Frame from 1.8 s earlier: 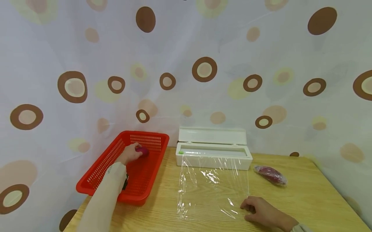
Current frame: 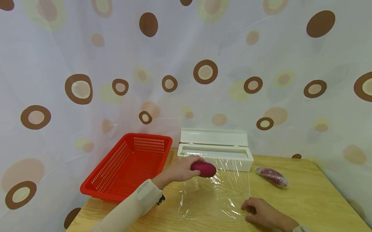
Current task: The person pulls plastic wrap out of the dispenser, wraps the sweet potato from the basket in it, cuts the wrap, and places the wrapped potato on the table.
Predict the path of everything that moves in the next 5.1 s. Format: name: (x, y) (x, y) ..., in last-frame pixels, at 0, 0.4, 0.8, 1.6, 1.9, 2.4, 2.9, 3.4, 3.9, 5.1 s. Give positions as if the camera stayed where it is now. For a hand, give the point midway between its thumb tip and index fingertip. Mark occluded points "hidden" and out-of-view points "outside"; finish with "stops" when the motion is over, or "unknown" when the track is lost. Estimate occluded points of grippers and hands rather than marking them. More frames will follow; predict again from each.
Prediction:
purple sweet potato: (203, 169) (214, 194) (220, 200) (221, 203) (222, 204) (224, 203) (223, 200) (222, 199) (220, 197) (218, 192)
clear plastic wrap sheet: (214, 190) (214, 190) (214, 190) (216, 185) (216, 185) (215, 182) (215, 181) (214, 179) (213, 177) (215, 176)
left hand: (206, 166) (217, 189) (220, 196) (219, 201) (219, 202) (223, 209) (222, 203) (220, 199) (220, 193) (215, 188)
right hand: (244, 210) (244, 210) (245, 209) (245, 214) (245, 215) (242, 206) (241, 199) (238, 193) (229, 192) (224, 186)

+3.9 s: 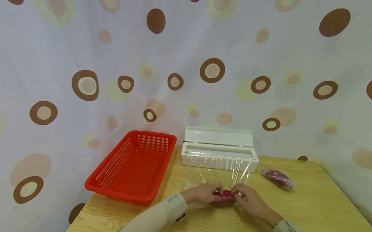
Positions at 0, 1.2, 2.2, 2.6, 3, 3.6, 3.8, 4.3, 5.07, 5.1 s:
purple sweet potato: (224, 197) (222, 193) (222, 189) (223, 187) (222, 185) (222, 182) (223, 178) (221, 175) (220, 171) (220, 171)
clear plastic wrap sheet: (220, 178) (221, 177) (220, 174) (220, 173) (220, 172) (220, 172) (221, 171) stops
left hand: (224, 194) (219, 188) (220, 186) (220, 185) (219, 182) (218, 179) (218, 176) (217, 173) (217, 170) (217, 170)
right hand: (233, 192) (228, 186) (229, 181) (231, 179) (228, 182) (229, 178) (230, 173) (230, 172) (229, 166) (229, 167)

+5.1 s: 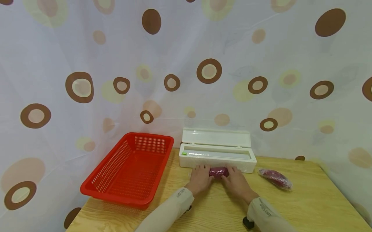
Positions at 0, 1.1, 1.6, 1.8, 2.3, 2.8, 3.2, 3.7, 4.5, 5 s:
purple sweet potato: (219, 172) (218, 173) (216, 174) (215, 174) (204, 173) stops
clear plastic wrap sheet: (218, 169) (218, 170) (215, 170) (214, 170) (205, 172) (201, 172) (200, 172) (201, 172) (198, 174) (197, 174)
left hand: (215, 171) (214, 170) (203, 160) (196, 158) (190, 159) (193, 159) (194, 154) (195, 153) (193, 157) (192, 158)
right hand: (227, 168) (226, 168) (228, 166) (227, 165) (213, 157) (198, 153) (199, 152) (199, 153) (189, 150) (190, 152)

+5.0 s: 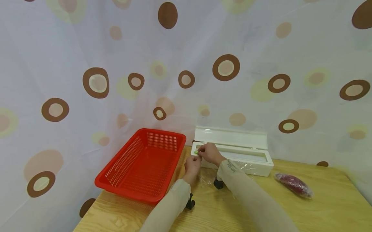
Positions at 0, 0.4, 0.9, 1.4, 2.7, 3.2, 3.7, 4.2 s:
clear plastic wrap sheet: (209, 175) (209, 175) (209, 175) (209, 175) (213, 174) (212, 174) (224, 174) (229, 173)
green slide cutter: (196, 152) (196, 152) (196, 152) (197, 152) (201, 154) (201, 154) (224, 157) (267, 163)
right hand: (202, 151) (202, 151) (202, 151) (202, 151) (208, 152) (207, 153) (228, 156) (269, 161)

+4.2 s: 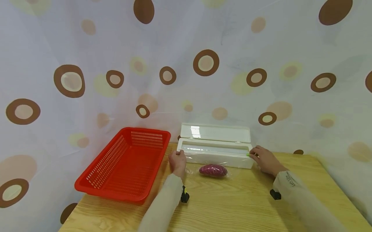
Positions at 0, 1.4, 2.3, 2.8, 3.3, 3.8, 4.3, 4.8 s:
left hand: (187, 151) (183, 148) (211, 169) (211, 171) (211, 170) (212, 169) (214, 168) (213, 166)
right hand: (250, 153) (251, 150) (219, 169) (219, 167) (221, 166) (223, 163) stops

